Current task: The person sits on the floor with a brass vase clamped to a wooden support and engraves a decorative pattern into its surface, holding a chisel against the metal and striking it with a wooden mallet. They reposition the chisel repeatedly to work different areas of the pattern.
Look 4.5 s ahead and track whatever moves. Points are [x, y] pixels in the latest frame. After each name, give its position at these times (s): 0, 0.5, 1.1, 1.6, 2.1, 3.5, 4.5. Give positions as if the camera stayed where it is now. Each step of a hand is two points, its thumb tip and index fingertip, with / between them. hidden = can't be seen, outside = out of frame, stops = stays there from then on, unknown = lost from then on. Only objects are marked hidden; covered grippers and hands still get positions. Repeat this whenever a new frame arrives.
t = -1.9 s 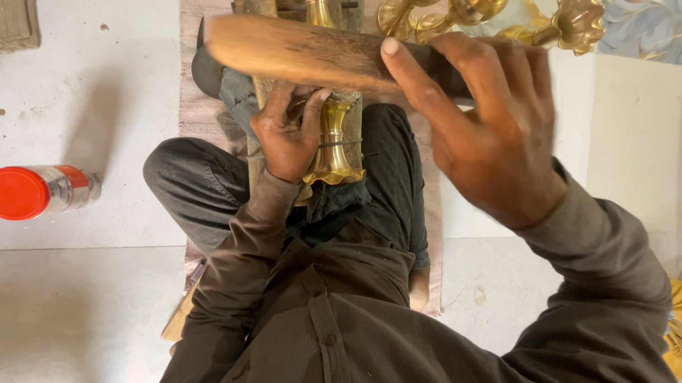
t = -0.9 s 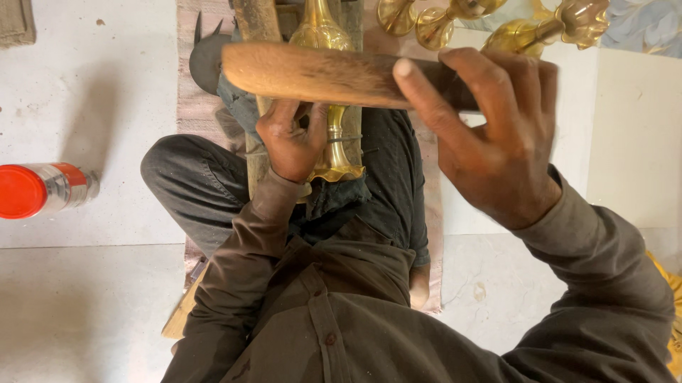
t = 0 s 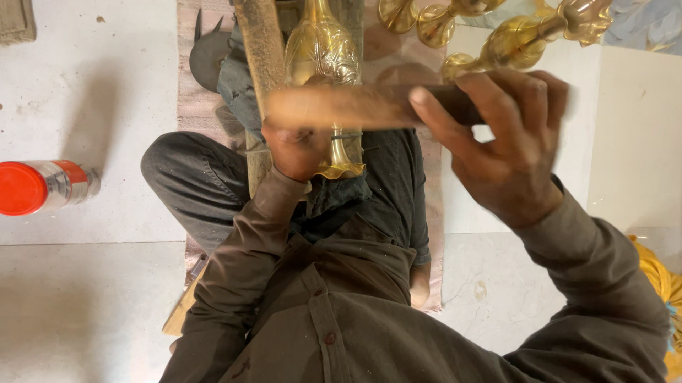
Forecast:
flat wooden mallet: [410, 106] [444, 110] [414, 115] [444, 139] [437, 166] [437, 170] [429, 241]
metal chisel bunched with a red-tipped tool: hidden [313, 123] [229, 104] [135, 247] [173, 256] [149, 255] [95, 105]
left hand: [322, 111]/[322, 101] [333, 104]/[331, 90] [242, 106]/[222, 100] [120, 238]/[116, 239] [158, 242]/[166, 252] [127, 235]/[138, 240] [103, 98]/[124, 122]
right hand: [445, 110]/[414, 97] [461, 122]/[434, 108] [432, 149]/[438, 115] [432, 167]/[452, 144] [414, 183]/[460, 159] [430, 177]/[453, 170] [418, 228]/[407, 238]

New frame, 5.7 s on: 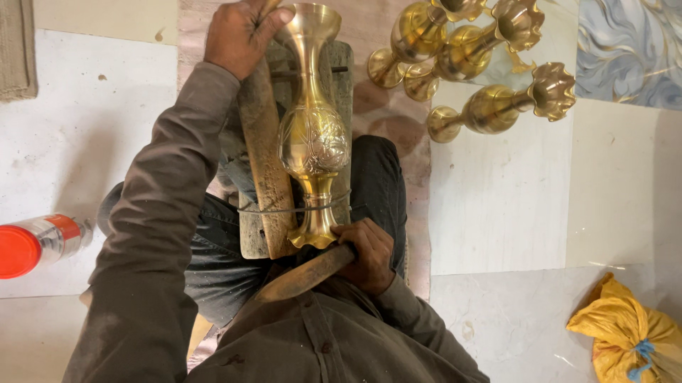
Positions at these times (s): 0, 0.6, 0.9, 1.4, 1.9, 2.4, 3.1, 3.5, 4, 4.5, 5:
flat wooden mallet: [311, 272] [353, 249] [359, 253] [366, 228] [393, 161] [381, 160] [379, 159] [377, 158] [403, 125] [408, 101] [417, 104]
metal chisel bunched with a red-tipped tool: [266, 11] [301, 17] [316, 21] [256, 12] [323, 94] [327, 101] [325, 96] [330, 103] [334, 101] [342, 103] [347, 103]
engraved brass vase: [314, 138] [313, 145] [314, 150] stops
left hand: outside/[285, 3] [334, 10]/[322, 2] [340, 29]/[309, 16] [291, 14]/outside [327, 101]/[334, 91] [325, 113]/[336, 94] [324, 106]/[333, 84] [328, 115]/[340, 84] [329, 115]/[340, 79] [336, 120]/[349, 79] [342, 121]/[354, 87]
right hand: [322, 246]/[343, 239] [333, 243]/[354, 234] [344, 244]/[349, 238] [356, 257]/[373, 222] [396, 201]/[409, 170] [394, 194]/[402, 161] [396, 195]/[403, 161] [397, 195]/[398, 155] [429, 157]/[425, 120] [430, 136]/[430, 94] [430, 143]/[439, 102]

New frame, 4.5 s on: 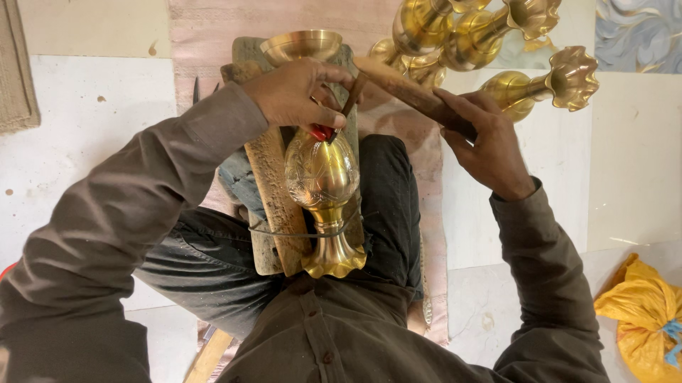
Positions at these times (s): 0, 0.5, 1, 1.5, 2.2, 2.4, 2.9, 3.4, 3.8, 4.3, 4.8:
flat wooden mallet: [416, 98] [425, 100] [426, 110] [438, 120] [471, 161] [493, 158] [396, 183] [452, 156] [489, 160] [433, 172] [400, 179]
metal chisel bunched with a red-tipped tool: [346, 106] [351, 106] [356, 109] [366, 117] [368, 141] [375, 125] [368, 131] [369, 137] [370, 143] [378, 110] [364, 129]
left hand: [341, 125]/[351, 79] [347, 127]/[357, 87] [351, 129]/[361, 84] [353, 136]/[379, 108] [346, 148]/[374, 145] [361, 136]/[391, 121] [348, 144]/[380, 125] [348, 146]/[377, 131] [347, 149]/[373, 149] [360, 128]/[391, 114] [348, 143]/[382, 129]
right hand: [440, 134]/[438, 90] [440, 140]/[448, 96] [445, 145]/[450, 106] [448, 155]/[459, 115] [450, 186]/[479, 156] [456, 186]/[484, 162] [411, 212]/[417, 175] [443, 193]/[465, 158] [445, 193]/[468, 164] [428, 209]/[442, 175] [418, 212]/[421, 177]

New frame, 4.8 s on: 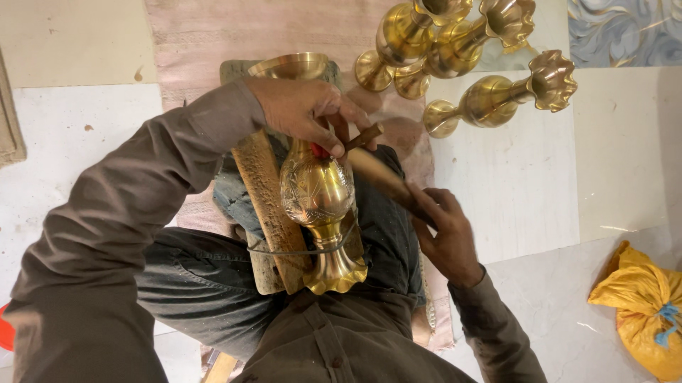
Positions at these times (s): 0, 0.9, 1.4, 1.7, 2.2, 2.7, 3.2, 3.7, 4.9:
flat wooden mallet: [394, 186] [454, 129] [411, 112] [402, 74] [359, 27] [369, 16] [335, 20] [367, 57] [393, 58]
metal chisel bunched with a red-tipped tool: [356, 141] [359, 140] [348, 123] [329, 112] [312, 110] [301, 119] [300, 119] [315, 113] [321, 108]
left hand: [341, 156]/[373, 140] [343, 154]/[366, 140] [338, 142]/[351, 114] [328, 130]/[333, 104] [318, 124]/[309, 95] [311, 122]/[296, 104] [307, 124]/[289, 109] [319, 120]/[309, 92] [324, 122]/[315, 83]
right hand: [414, 217]/[415, 183] [441, 174]/[462, 132] [437, 144]/[442, 109] [431, 108]/[417, 66] [411, 63]/[374, 29] [403, 48]/[381, 4] [377, 47]/[367, 12] [413, 62]/[386, 31] [423, 86]/[405, 40]

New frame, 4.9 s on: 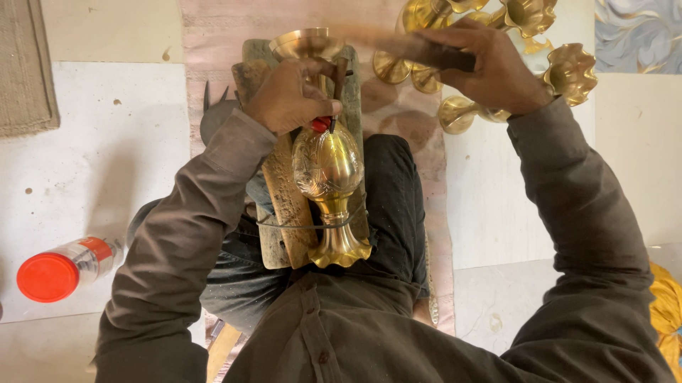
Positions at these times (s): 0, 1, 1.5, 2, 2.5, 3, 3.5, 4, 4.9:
flat wooden mallet: [410, 47] [424, 87] [402, 142] [444, 102] [483, 127] [458, 171] [442, 157] [450, 129] [415, 57]
metal chisel bunched with a red-tipped tool: [337, 94] [347, 76] [353, 102] [364, 109] [377, 123] [380, 135] [380, 138] [380, 123] [351, 91]
left hand: [338, 107]/[332, 69] [347, 97]/[353, 58] [346, 122]/[358, 80] [352, 126]/[371, 89] [358, 138]/[385, 111] [355, 146]/[371, 132] [355, 148]/[386, 134] [359, 138]/[372, 122] [346, 112]/[347, 76]
right hand: [439, 76]/[423, 28] [433, 137]/[438, 96] [423, 173]/[416, 137] [444, 153]/[456, 109] [448, 180]/[470, 141] [448, 191]/[473, 170] [453, 194]/[468, 166] [460, 170]/[472, 135] [450, 88]/[434, 39]

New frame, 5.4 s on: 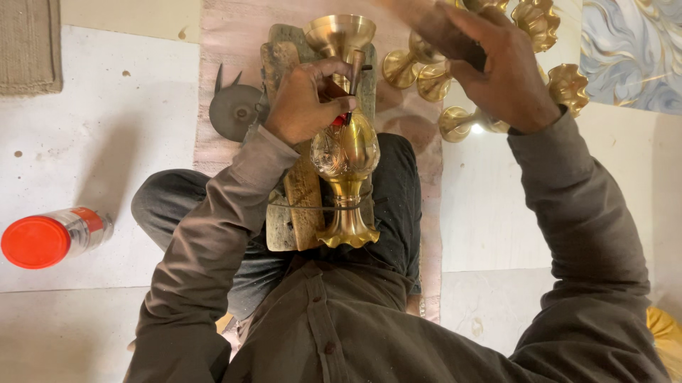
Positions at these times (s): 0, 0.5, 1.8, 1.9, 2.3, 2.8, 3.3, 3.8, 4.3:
flat wooden mallet: [439, 30] [436, 46] [415, 54] [425, 36] [425, 42] [458, 42] [463, 43] [425, 53] [448, 53]
right hand: [456, 64]/[443, 23] [456, 71]/[447, 15] [459, 72]/[440, 31] [461, 73]/[441, 24] [470, 73]/[449, 25] [470, 83]/[461, 32] [475, 78]/[480, 19] [466, 86]/[451, 37] [465, 96]/[458, 40]

